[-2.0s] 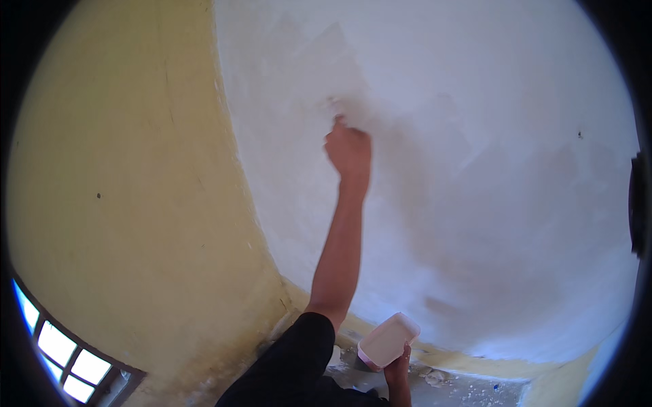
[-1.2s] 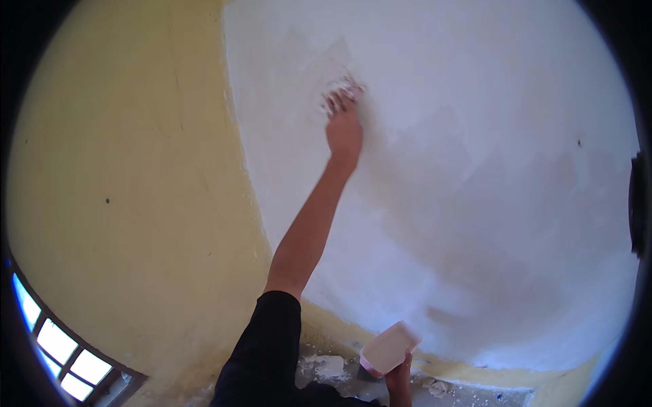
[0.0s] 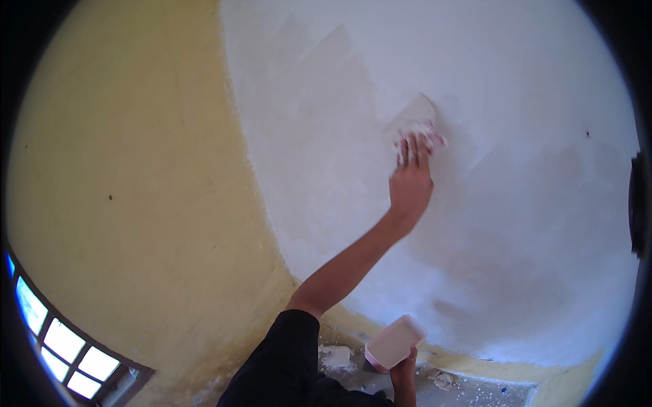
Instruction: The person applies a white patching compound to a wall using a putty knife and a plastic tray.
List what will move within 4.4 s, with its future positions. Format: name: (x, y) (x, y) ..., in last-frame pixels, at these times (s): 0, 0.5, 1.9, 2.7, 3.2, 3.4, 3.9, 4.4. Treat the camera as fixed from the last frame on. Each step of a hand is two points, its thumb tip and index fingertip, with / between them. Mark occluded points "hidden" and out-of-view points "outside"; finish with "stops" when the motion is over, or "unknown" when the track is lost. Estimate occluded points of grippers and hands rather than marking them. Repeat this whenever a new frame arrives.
red plastic putty knife: (417, 125) (308, 152) (298, 151) (282, 152) (351, 201) (301, 177) (303, 209) (341, 173)
left hand: (415, 167)/(419, 136) (316, 176)/(308, 159) (310, 170)/(302, 155) (289, 164)/(285, 156) (349, 218)/(346, 203) (308, 190)/(300, 176) (312, 224)/(307, 214) (345, 202)/(340, 184)

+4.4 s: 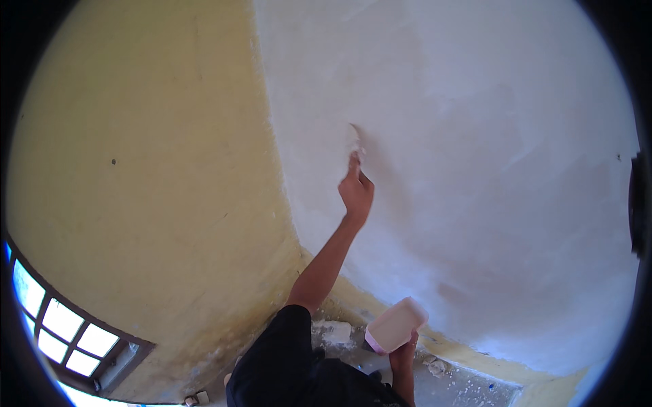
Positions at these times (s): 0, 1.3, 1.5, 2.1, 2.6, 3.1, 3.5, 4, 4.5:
red plastic putty knife: (354, 146) (366, 156) (402, 206) (386, 311) (383, 319) (375, 313) (400, 282) (488, 41) (430, 80)
pink plastic tray of compound: (396, 326) (401, 325) (401, 321) (388, 318) (386, 329) (385, 325) (394, 335) (393, 348) (426, 354)
left hand: (355, 176)/(351, 156) (373, 182)/(367, 166) (393, 226)/(394, 216) (383, 323)/(382, 318) (376, 317)/(378, 313) (359, 313)/(365, 307) (383, 284)/(393, 271) (466, 88)/(489, 54) (430, 110)/(423, 112)
right hand: (416, 330)/(406, 320) (417, 331)/(410, 321) (416, 327)/(409, 318) (402, 324)/(391, 317) (404, 331)/(390, 323) (403, 330)/(391, 321) (414, 341)/(400, 330) (413, 351)/(399, 340) (446, 352)/(428, 342)

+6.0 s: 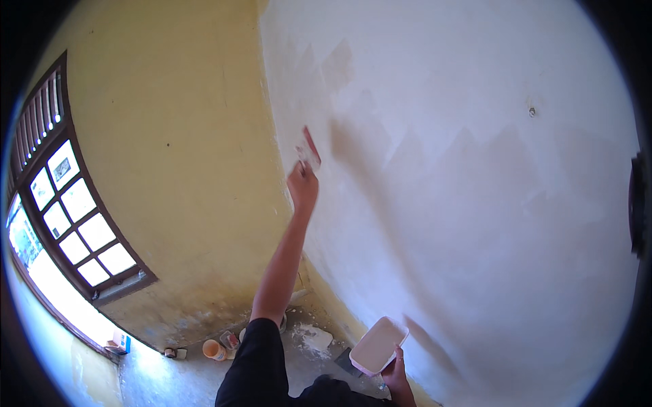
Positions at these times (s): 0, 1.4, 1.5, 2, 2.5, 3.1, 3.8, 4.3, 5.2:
red plastic putty knife: (308, 149) (311, 120) (325, 101) (348, 87) (318, 119) (394, 125) (349, 171) (396, 87) (314, 84)
left hand: (307, 163)/(309, 170) (311, 126)/(313, 132) (327, 112)/(326, 114) (352, 115)/(349, 96) (315, 133)/(319, 134) (375, 148)/(378, 128) (331, 179)/(334, 174) (382, 71)/(378, 68) (308, 95)/(307, 89)

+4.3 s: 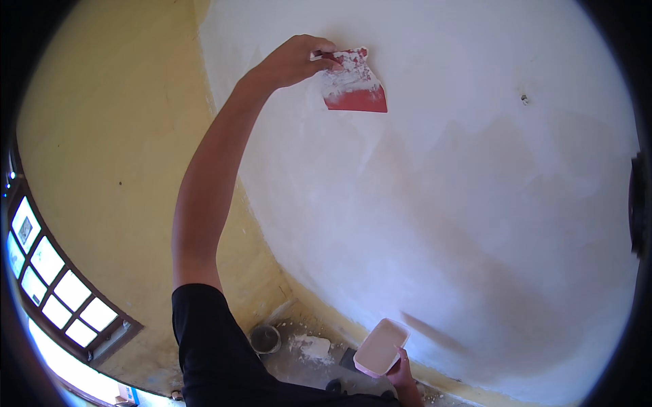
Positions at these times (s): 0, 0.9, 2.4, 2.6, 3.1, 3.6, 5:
red plastic putty knife: (354, 83) (262, 93) (271, 131) (340, 108) (342, 211) (349, 169) (357, 332)
left hand: (336, 68)/(331, 65) (256, 106)/(254, 100) (275, 143)/(277, 139) (351, 141)/(347, 116) (329, 224)/(335, 216) (345, 205)/(345, 177) (350, 346)/(354, 336)

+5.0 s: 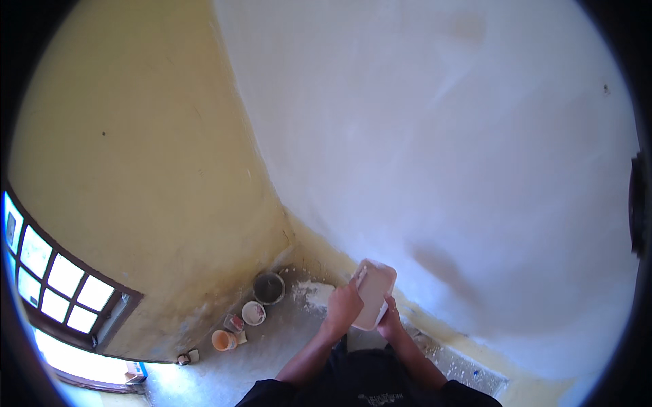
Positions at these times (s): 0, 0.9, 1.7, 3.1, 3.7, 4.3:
red plastic putty knife: (360, 279) (347, 269) (375, 86) (345, 66) (332, 105) (410, 66)
pink plastic tray of compound: (372, 294) (367, 281) (383, 285) (398, 284) stops
left hand: (354, 292)/(356, 282) (334, 275)/(338, 265) (376, 122)/(378, 94) (350, 86)/(346, 68) (335, 122)/(335, 118) (410, 100)/(410, 76)
right hand: (387, 295)/(376, 291) (386, 280)/(373, 275) (404, 288)/(396, 278) (416, 281)/(405, 276) (418, 284)/(407, 279) (419, 285)/(407, 279)

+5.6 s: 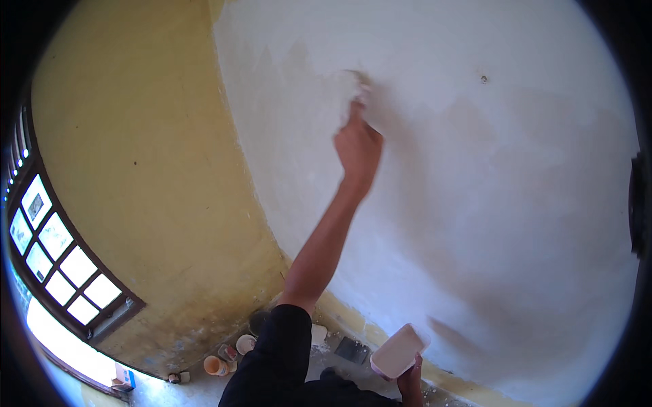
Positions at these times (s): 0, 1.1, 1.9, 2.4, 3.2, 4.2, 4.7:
red plastic putty knife: (354, 94) (359, 333) (330, 325) (329, 316) (322, 180) (346, 159) (357, 144)
pink plastic tray of compound: (397, 351) (359, 340) (329, 326) (353, 324) (386, 356) (403, 371) (404, 370)
left hand: (363, 126)/(360, 99) (357, 347)/(357, 343) (321, 327)/(322, 328) (316, 318)/(323, 311) (333, 209)/(323, 186) (357, 187)/(353, 170) (374, 186)/(362, 158)
right hand: (419, 353)/(407, 345) (376, 346)/(368, 340) (347, 328)/(342, 324) (370, 329)/(360, 323) (406, 360)/(397, 351) (424, 374)/(414, 366) (426, 375)/(416, 365)

